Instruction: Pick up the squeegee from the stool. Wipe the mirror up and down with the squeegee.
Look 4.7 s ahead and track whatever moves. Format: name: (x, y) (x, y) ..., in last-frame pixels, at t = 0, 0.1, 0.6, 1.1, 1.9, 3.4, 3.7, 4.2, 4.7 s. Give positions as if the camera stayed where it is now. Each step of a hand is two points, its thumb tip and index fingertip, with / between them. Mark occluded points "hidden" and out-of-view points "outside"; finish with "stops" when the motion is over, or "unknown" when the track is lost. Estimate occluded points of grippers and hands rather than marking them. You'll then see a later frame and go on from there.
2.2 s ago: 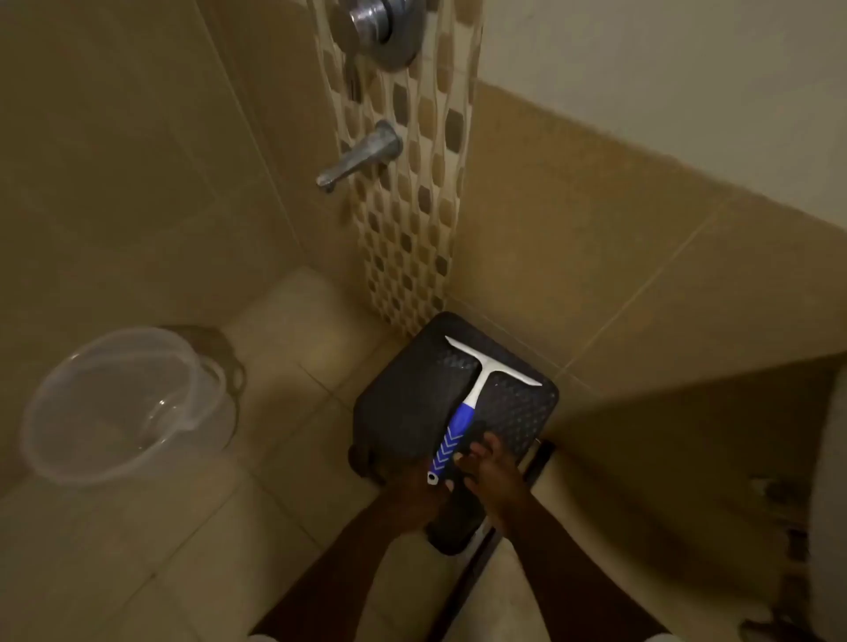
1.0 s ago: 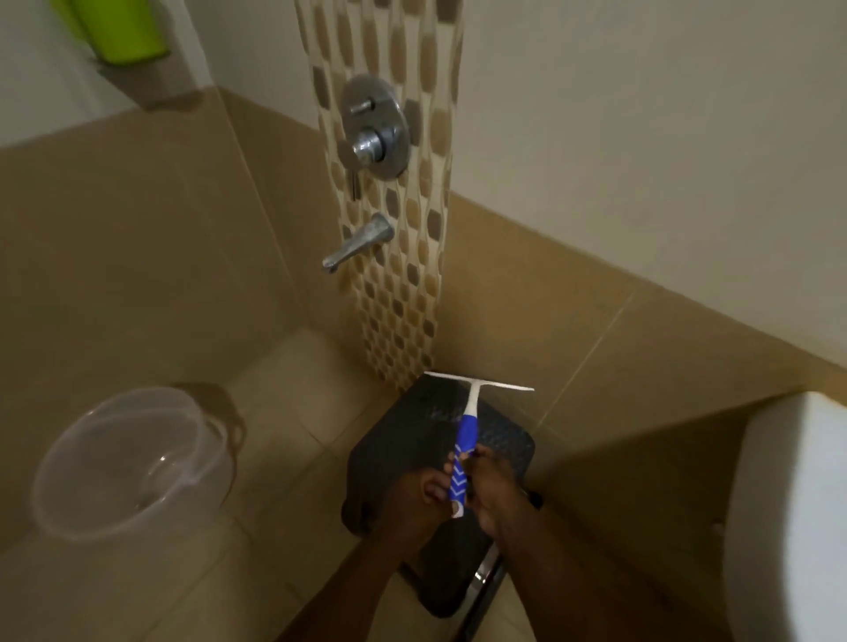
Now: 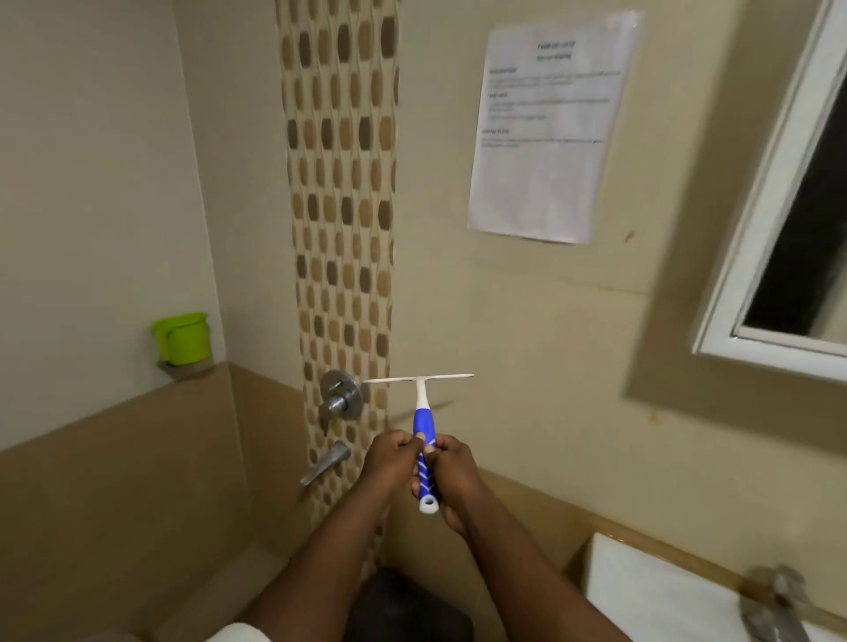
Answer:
blue and white squeegee: (423, 413) (433, 391) (560, 261) outside outside outside outside outside outside
left hand: (419, 437)/(426, 452) (429, 417)/(434, 431) (564, 297)/(561, 312) outside outside outside outside (846, 254)/(804, 188) (797, 319)/(756, 260)
right hand: (427, 453)/(413, 451) (438, 432)/(424, 433) (574, 319)/(550, 319) outside outside outside outside outside outside

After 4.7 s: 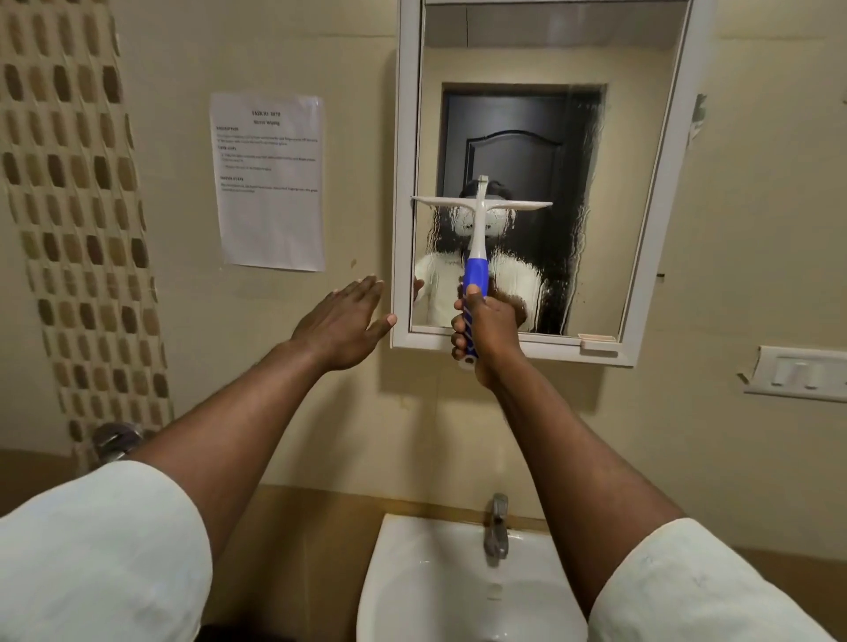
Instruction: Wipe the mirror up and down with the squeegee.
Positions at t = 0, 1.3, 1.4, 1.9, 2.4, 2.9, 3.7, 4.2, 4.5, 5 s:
blue and white squeegee: (476, 261) (465, 396) (465, 395) (492, 270) (549, 71) (559, 52) (556, 71) (551, 126) (548, 182) (552, 308)
left hand: (391, 314)/(379, 277) (386, 391)/(374, 356) (385, 386)/(373, 351) (406, 294)/(393, 255) (420, 148)/(403, 101) (421, 155)/(405, 106) (430, 179)/(418, 131) (447, 215)/(433, 170) (450, 255)/(438, 212) (450, 339)/(440, 300)
right hand: (469, 288)/(456, 306) (457, 421)/(443, 442) (458, 421)/(444, 442) (486, 297)/(471, 319) (539, 104)/(517, 128) (558, 84)/(533, 112) (555, 102)/(532, 129) (545, 160)/(526, 181) (542, 212)/(527, 235) (546, 338)/(531, 358)

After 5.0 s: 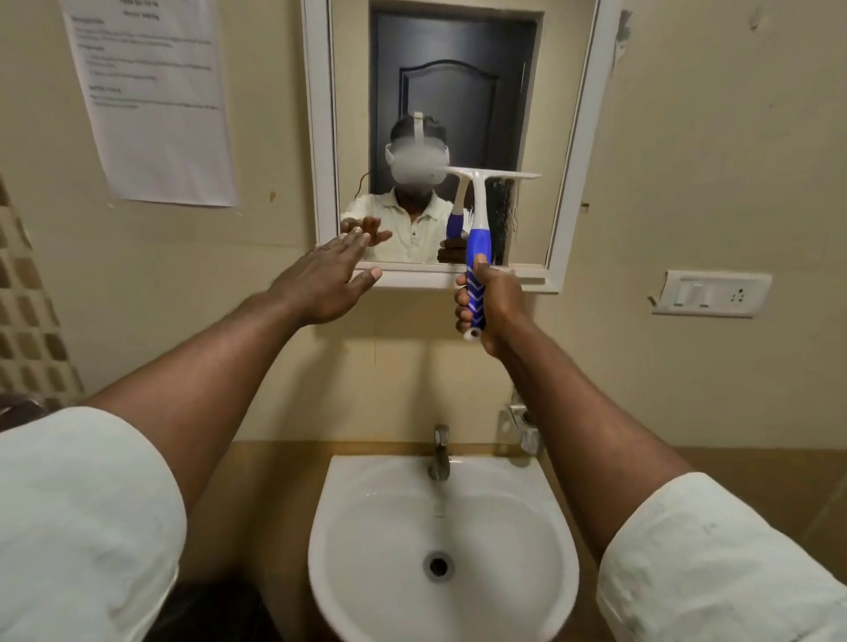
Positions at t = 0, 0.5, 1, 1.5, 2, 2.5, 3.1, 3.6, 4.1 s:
blue and white squeegee: (480, 232) (490, 317) (491, 318) (500, 230) outside outside (542, 6) (529, 97) (514, 214)
left hand: (378, 269)/(367, 229) (385, 321)/(375, 283) (381, 300)/(371, 260) (388, 204)/(380, 152) (409, 101)/(400, 39) (404, 116)/(397, 58) (407, 158)/(401, 102) (404, 208)/(402, 151) (393, 263)/(390, 217)
right hand: (475, 263)/(460, 283) (487, 342)/(476, 368) (489, 343)/(474, 369) (499, 260)/(482, 287) outside outside/(517, 23) (536, 53)/(512, 81) (522, 131)/(500, 158) (511, 246)/(495, 266)

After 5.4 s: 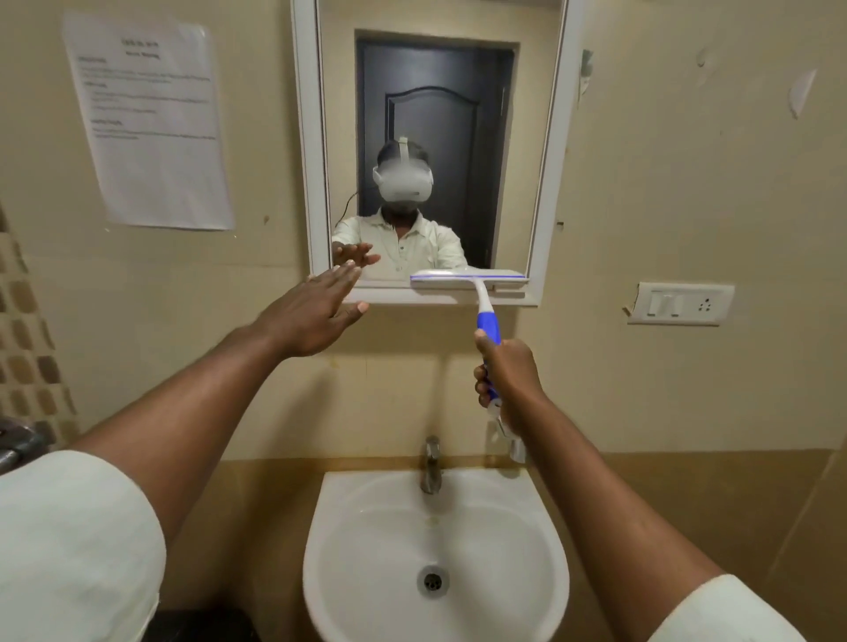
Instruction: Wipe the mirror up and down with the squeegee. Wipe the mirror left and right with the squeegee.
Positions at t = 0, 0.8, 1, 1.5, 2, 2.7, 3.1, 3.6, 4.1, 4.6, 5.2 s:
blue and white squeegee: (486, 315) outside outside (400, 2) (437, 9) (473, 26) (413, 16) (410, 8) (504, 20) (603, 22) (659, 16)
left hand: (365, 304)/(358, 263) (327, 125)/(317, 66) (299, 115)/(285, 57) (320, 132)/(309, 79) (320, 146)/(310, 97) (347, 166)/(339, 118) (328, 162)/(319, 112) (336, 166)/(326, 116) (354, 173)/(347, 124) (406, 176)/(397, 131) (465, 185)/(462, 144)
right hand: (479, 337)/(480, 354) outside outside (445, 17)/outside (477, 25)/outside (510, 50)/outside (450, 31)/outside (449, 18)/outside (548, 34)/outside (652, 25)/outside (713, 21)/outside

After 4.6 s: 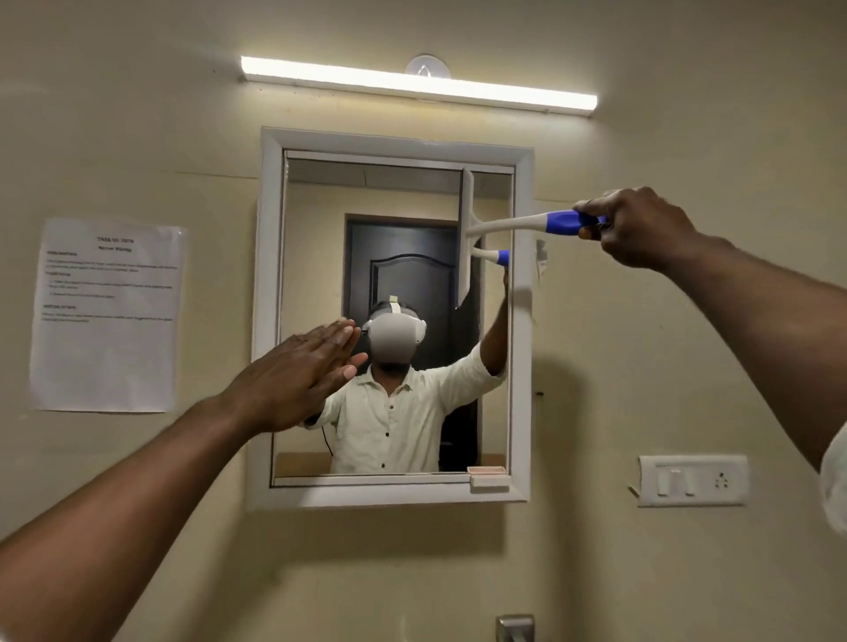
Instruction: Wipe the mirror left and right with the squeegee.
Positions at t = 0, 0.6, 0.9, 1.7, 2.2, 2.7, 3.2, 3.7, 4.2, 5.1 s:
blue and white squeegee: (548, 222) (599, 219) (587, 215) (363, 298) (366, 306) (438, 310) (546, 314) (600, 313) (474, 326) (372, 378)
left hand: (353, 369)/(350, 318) (421, 377)/(420, 328) (401, 378)/(402, 325) (207, 394)/(208, 344) (246, 395)/(247, 342) (288, 397)/(288, 346) (369, 390)/(367, 338) (426, 393)/(419, 342) (314, 395)/(312, 343) (226, 405)/(227, 350)
right hand: (594, 226)/(576, 200) (650, 225)/(625, 201) (645, 216)/(624, 207) (401, 311)/(392, 282) (399, 314)/(390, 289) (465, 328)/(460, 295) (587, 326)/(569, 304) (647, 321)/(627, 298) (515, 338)/(499, 311) (404, 393)/(391, 361)

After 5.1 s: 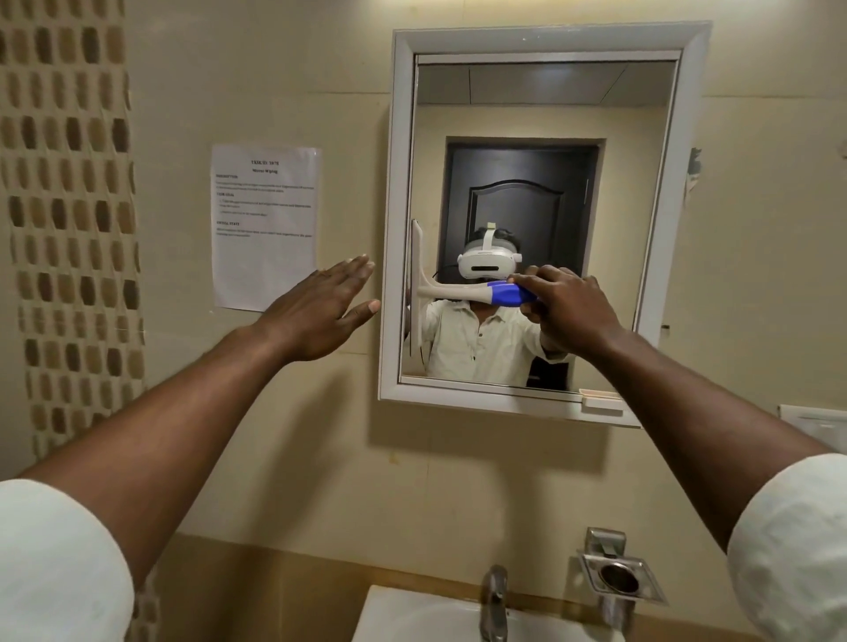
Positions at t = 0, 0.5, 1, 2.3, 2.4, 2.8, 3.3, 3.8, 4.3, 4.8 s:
blue and white squeegee: (494, 294) (606, 320) (754, 333) (484, 331) (486, 328) (502, 331) (598, 341) (732, 348) (757, 348) (749, 348)
left hand: (375, 304)/(371, 258) (469, 313)/(466, 267) (565, 324)/(563, 278) (368, 309)/(364, 263) (358, 312)/(355, 266) (375, 316)/(372, 270) (428, 325)/(424, 280) (522, 334)/(514, 290) (539, 340)/(528, 292) (519, 335)/(514, 287)
right hand: (525, 310)/(513, 278) (648, 340)/(630, 305) (819, 355)/(788, 323) (517, 350)/(509, 316) (517, 348)/(510, 314) (530, 349)/(524, 313) (639, 365)/(624, 325) (795, 368)/(771, 339) (829, 366)/(805, 340) (822, 364)/(801, 338)

